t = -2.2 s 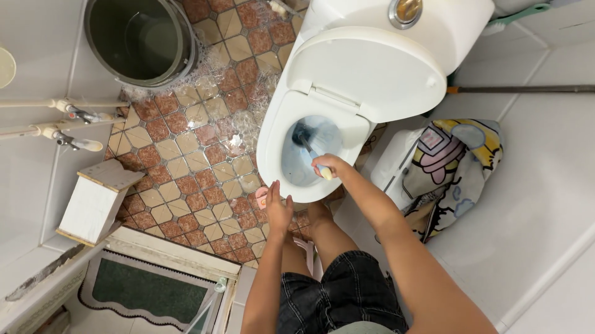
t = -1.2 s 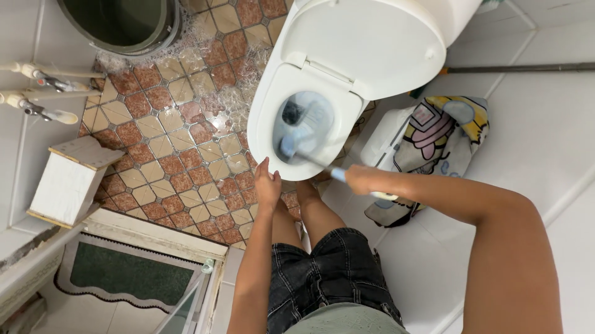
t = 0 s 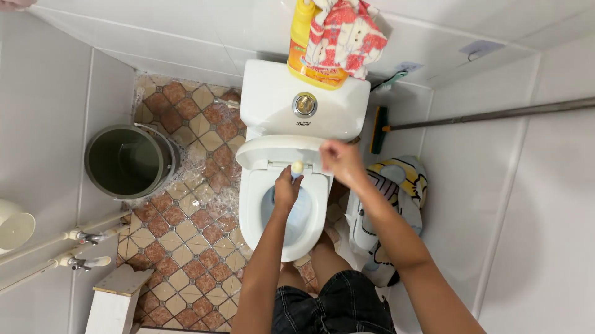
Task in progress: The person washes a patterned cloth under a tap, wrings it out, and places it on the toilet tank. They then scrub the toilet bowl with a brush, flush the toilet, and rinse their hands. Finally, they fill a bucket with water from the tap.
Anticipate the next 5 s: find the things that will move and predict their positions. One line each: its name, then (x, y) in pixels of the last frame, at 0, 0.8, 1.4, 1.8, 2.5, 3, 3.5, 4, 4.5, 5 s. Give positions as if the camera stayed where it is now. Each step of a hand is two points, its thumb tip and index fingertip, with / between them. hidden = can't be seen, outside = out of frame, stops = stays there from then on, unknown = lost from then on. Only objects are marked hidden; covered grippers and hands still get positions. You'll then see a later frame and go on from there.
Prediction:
blue toilet brush: (295, 178) (295, 183) (289, 179) (292, 179) (303, 202) (303, 199) (299, 206) (290, 207) (290, 202) (289, 201)
left hand: (302, 174)/(294, 163) (296, 181)/(297, 170) (292, 176)/(289, 166) (294, 177)/(291, 167) (310, 206)/(311, 201) (316, 207)/(317, 203) (310, 217)/(313, 214) (300, 218)/(304, 212) (296, 212)/(299, 204) (295, 206)/(292, 196)
right hand: (320, 151)/(319, 154) (308, 117)/(301, 112) (305, 115)/(300, 116) (304, 114)/(300, 115) (303, 114)/(301, 117) (304, 113)/(303, 118) (304, 113)/(301, 117) (301, 110)/(302, 116) (307, 115)/(302, 115) (327, 185)/(324, 172)

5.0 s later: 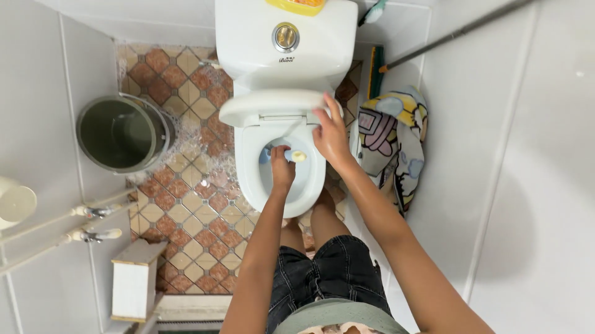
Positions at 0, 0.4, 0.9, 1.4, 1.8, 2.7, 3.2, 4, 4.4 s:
blue toilet brush: (284, 155) (284, 156) (310, 185) (358, 172) (361, 113) (403, 15) (399, 11) hidden hidden
left hand: (292, 159)/(288, 150) (290, 159)/(283, 152) (279, 178)/(272, 157) (299, 165)/(298, 144) (335, 129)/(336, 108) (399, 29)/outside (393, 33)/outside (236, 180)/(224, 163) (166, 261)/(153, 253)
right hand: (318, 126)/(314, 110) (292, 164)/(291, 143) (310, 188)/(314, 179) (351, 177)/(357, 166) (355, 112)/(366, 103) (404, 10)/(403, 1) (403, 11)/(403, 5) (311, 153)/(313, 141) (202, 233)/(199, 228)

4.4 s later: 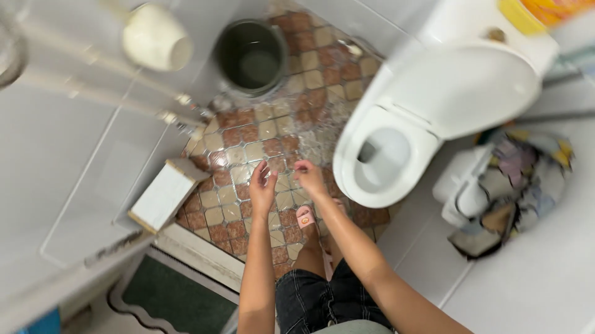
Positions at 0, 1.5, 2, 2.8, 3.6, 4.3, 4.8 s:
left hand: (276, 172)/(265, 160) (223, 135)/(224, 131) (217, 136)/(221, 128) (217, 136)/(223, 132) (213, 139)/(217, 134) (216, 135)/(218, 132) (205, 138)/(212, 132)
right hand: (298, 172)/(296, 166) (218, 136)/(216, 137) (216, 127)/(212, 128) (218, 138)/(219, 139) (217, 141)/(217, 139) (221, 138)/(223, 140) (274, 82)/(270, 83)

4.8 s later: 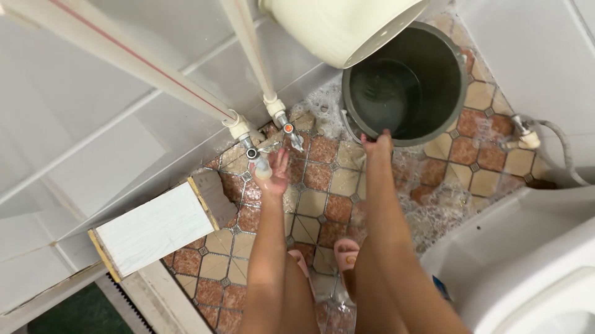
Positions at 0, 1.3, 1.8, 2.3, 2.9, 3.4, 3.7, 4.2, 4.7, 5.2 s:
dark green plastic bucket: (403, 84) (293, 184) (286, 188) (286, 188) (286, 188) (297, 187) (299, 189) (280, 276) outside outside
left hand: (255, 160)/(269, 156) (272, 235)/(262, 234) (274, 183)/(279, 181) (266, 185)/(266, 179) (284, 192)/(276, 175) (265, 230)/(258, 229) (272, 230)/(263, 227) (254, 308)/(249, 308) outside outside
right hand: (391, 125)/(379, 122) (331, 218)/(347, 207) (308, 163)/(308, 156) (279, 163)/(273, 165) (298, 217)/(295, 207) (326, 245)/(324, 238) (333, 260)/(336, 238) (330, 326)/(321, 312) outside outside

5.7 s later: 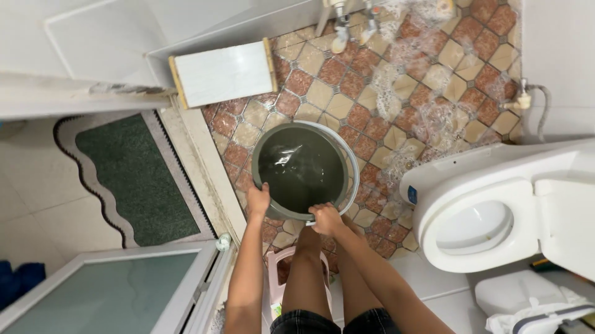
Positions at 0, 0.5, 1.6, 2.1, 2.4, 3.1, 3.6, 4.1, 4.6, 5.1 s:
dark green plastic bucket: (302, 172) (343, 166) (345, 212) (287, 231) (281, 212) (293, 228) (282, 249) (280, 236) (322, 238) (355, 263)
left hand: (265, 184)/(251, 175) (300, 143)/(296, 130) (350, 177)/(380, 171) (315, 203)/(331, 206) (314, 199)/(322, 197) (323, 210)/(333, 211) (309, 233)/(326, 239) (307, 207)/(322, 206) (340, 201)/(340, 195) (370, 225)/(379, 218)
right hand: (315, 224)/(311, 214) (340, 206)/(339, 197) (286, 197)/(295, 198) (258, 201)/(261, 207) (266, 206)/(266, 207) (282, 222)/(283, 221) (256, 213)/(257, 218) (251, 228)/(260, 227) (316, 241)/(318, 235) (333, 255)/(339, 250)

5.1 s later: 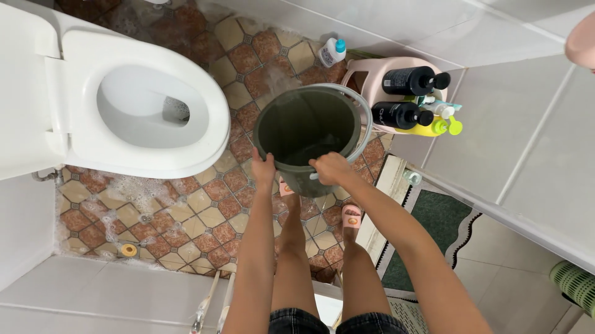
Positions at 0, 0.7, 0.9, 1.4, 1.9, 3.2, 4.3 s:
dark green plastic bucket: (309, 135) (344, 187) (339, 191) (311, 145) (311, 120) (337, 200) (274, 217)
left hand: (270, 154)/(256, 147) (312, 202)/(293, 191) (305, 201)/(292, 192) (269, 165)/(269, 165) (267, 147)/(262, 142) (312, 222)/(299, 222) (279, 248)/(275, 242)
right hand: (324, 173)/(316, 166) (367, 224)/(358, 215) (355, 216)/(347, 210) (304, 171)/(303, 168) (312, 154)/(308, 151) (357, 227)/(346, 222) (287, 248)/(282, 247)

